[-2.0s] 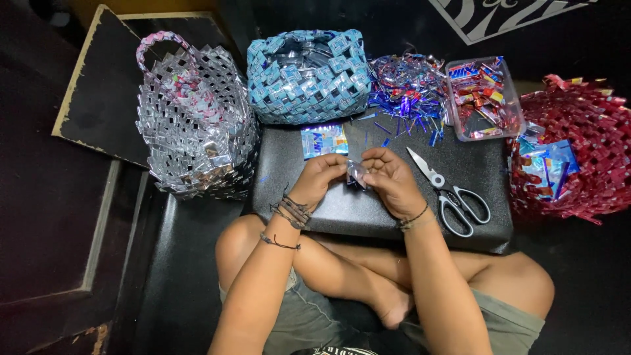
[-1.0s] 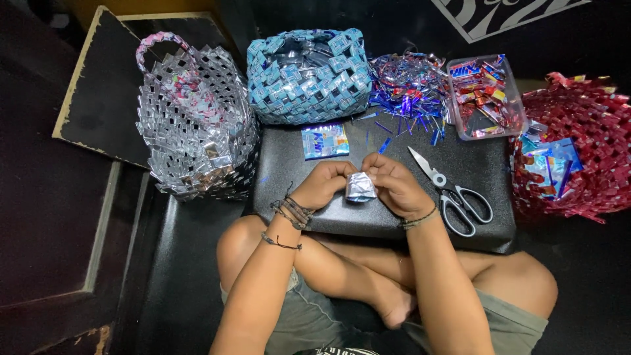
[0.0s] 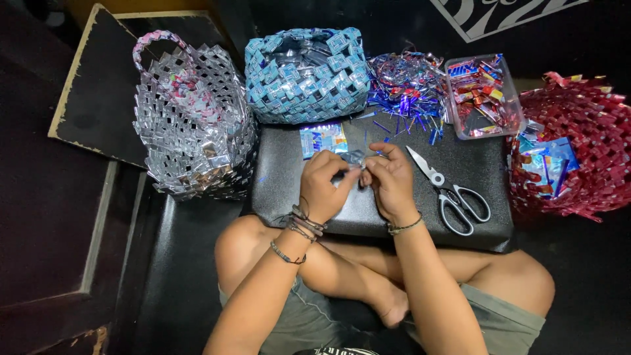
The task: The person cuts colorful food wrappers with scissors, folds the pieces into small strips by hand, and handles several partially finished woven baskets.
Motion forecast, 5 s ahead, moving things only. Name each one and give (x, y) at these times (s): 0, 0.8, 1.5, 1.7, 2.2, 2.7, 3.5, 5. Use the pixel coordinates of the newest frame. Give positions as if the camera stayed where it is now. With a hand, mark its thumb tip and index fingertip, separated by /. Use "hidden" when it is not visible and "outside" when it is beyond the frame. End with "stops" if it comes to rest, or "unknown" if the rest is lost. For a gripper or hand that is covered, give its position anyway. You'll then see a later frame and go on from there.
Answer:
left hand: (359, 169)/(349, 172) (351, 160)/(350, 171) (352, 164)/(352, 171) (350, 162)/(351, 171) (342, 156)/(346, 166) (342, 157)/(346, 166) (361, 168)/(360, 170) (353, 166)/(353, 164)
right hand: (370, 162)/(374, 147) (359, 171)/(366, 151) (363, 172)/(362, 152) (364, 171)/(364, 150) (355, 173)/(360, 150) (352, 178)/(355, 150) (374, 169)/(382, 142) (365, 164)/(360, 162)

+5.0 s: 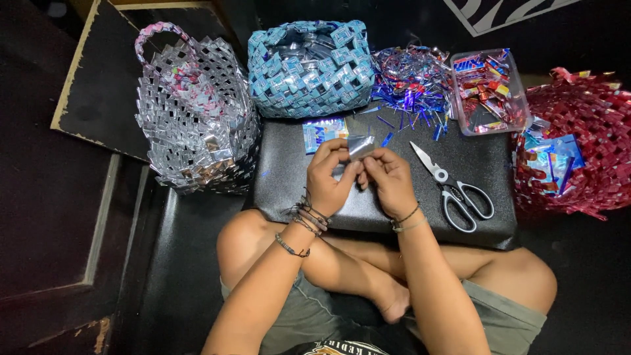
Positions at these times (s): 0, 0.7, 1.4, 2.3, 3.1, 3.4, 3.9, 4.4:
small silver foil wrapper piece: (359, 148) (358, 164) (359, 157) (359, 162) (361, 164) (359, 163) (356, 167) (359, 161)
left hand: (356, 160)/(356, 158) (353, 165)/(353, 171) (352, 157)/(352, 161) (349, 157)/(349, 156) (350, 159)/(348, 154) (349, 162)/(349, 158) (343, 161)/(349, 156) (352, 163)/(354, 157)
right hand: (367, 158)/(363, 157) (350, 173)/(360, 176) (358, 162)/(365, 145) (356, 164)/(358, 155) (376, 152)/(363, 147) (360, 165)/(357, 151) (370, 163)/(361, 154) (371, 164)/(363, 152)

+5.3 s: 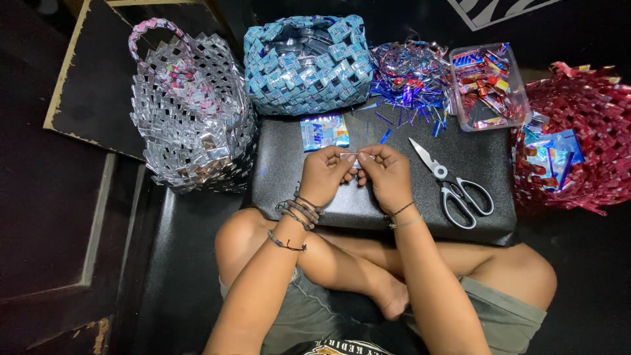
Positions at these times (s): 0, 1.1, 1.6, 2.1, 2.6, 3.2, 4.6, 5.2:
left hand: (350, 157)/(353, 156) (356, 156)/(355, 157) (350, 151)/(352, 160) (351, 156)/(352, 155) (351, 156)/(352, 155) (351, 155)/(352, 157) (346, 149)/(351, 155) (341, 145)/(352, 152)
right hand: (362, 155)/(360, 152) (362, 155)/(361, 155) (364, 155)/(365, 155) (368, 155)/(366, 154) (362, 154)/(361, 156) (361, 157)/(361, 158) (365, 152)/(363, 154) (373, 149)/(365, 149)

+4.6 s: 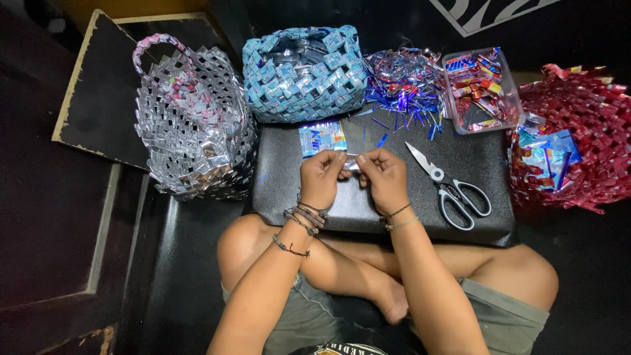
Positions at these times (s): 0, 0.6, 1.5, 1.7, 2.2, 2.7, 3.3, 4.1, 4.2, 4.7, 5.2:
left hand: (342, 155)/(347, 161) (337, 151)/(348, 158) (342, 156)/(347, 158) (341, 156)/(345, 158) (343, 158)/(348, 160) (352, 160)/(352, 161) (339, 155)/(347, 159) (346, 166)/(349, 153) (344, 165)/(349, 154) (352, 165)/(352, 154) (341, 160)/(346, 165)
right hand: (361, 157)/(360, 160) (369, 154)/(361, 154) (372, 152)/(365, 153) (377, 149)/(363, 150) (360, 155)/(358, 156) (362, 156)/(358, 156) (371, 151)/(361, 157) (376, 160)/(365, 147) (369, 162)/(364, 149) (376, 156)/(371, 146) (368, 158)/(371, 144)

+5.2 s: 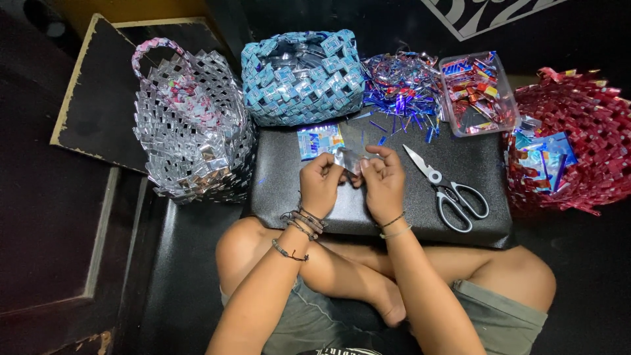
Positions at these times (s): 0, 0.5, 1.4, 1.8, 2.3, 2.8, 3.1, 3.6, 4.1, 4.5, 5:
small silver foil wrapper piece: (350, 161) (343, 160) (341, 157) (348, 163) (355, 171) (343, 182) (350, 188) (379, 201) (392, 231) (393, 239) (396, 239)
left hand: (339, 163)/(344, 167) (335, 165)/(342, 173) (335, 163)/(345, 171) (340, 167)/(347, 179) (342, 169)/(352, 155) (328, 162)/(341, 164) (336, 171)/(344, 171) (354, 195)/(363, 190) (374, 219)/(379, 220) (385, 237)/(381, 224) (381, 238)/(366, 228)
right hand: (366, 160)/(369, 147) (355, 165)/(351, 155) (352, 168)/(344, 154) (353, 168)/(355, 158) (369, 169)/(365, 175) (356, 192)/(354, 202) (345, 212)/(361, 195) (392, 192)/(417, 176) (403, 219)/(411, 220) (399, 233)/(416, 225) (401, 227)/(429, 228)

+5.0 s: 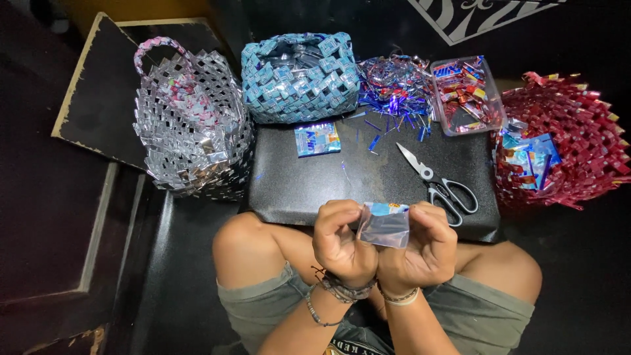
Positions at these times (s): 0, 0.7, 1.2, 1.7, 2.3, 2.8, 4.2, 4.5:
small silver foil wrapper piece: (385, 225) (380, 217) (376, 207) (362, 192) (368, 194) (374, 198) (380, 210) (430, 194)
left hand: (370, 223)/(356, 213) (363, 202)/(366, 199) (365, 196)/(365, 187) (366, 194)/(363, 178) (372, 210)/(379, 187) (367, 198)/(368, 194) (371, 194)/(375, 205) (378, 165)/(374, 165)
right hand: (390, 215)/(415, 214) (394, 195)/(398, 202) (377, 207)/(398, 180) (360, 216)/(382, 180) (366, 212)/(381, 183) (385, 203)/(384, 188) (385, 204)/(390, 192) (448, 189)/(443, 185)

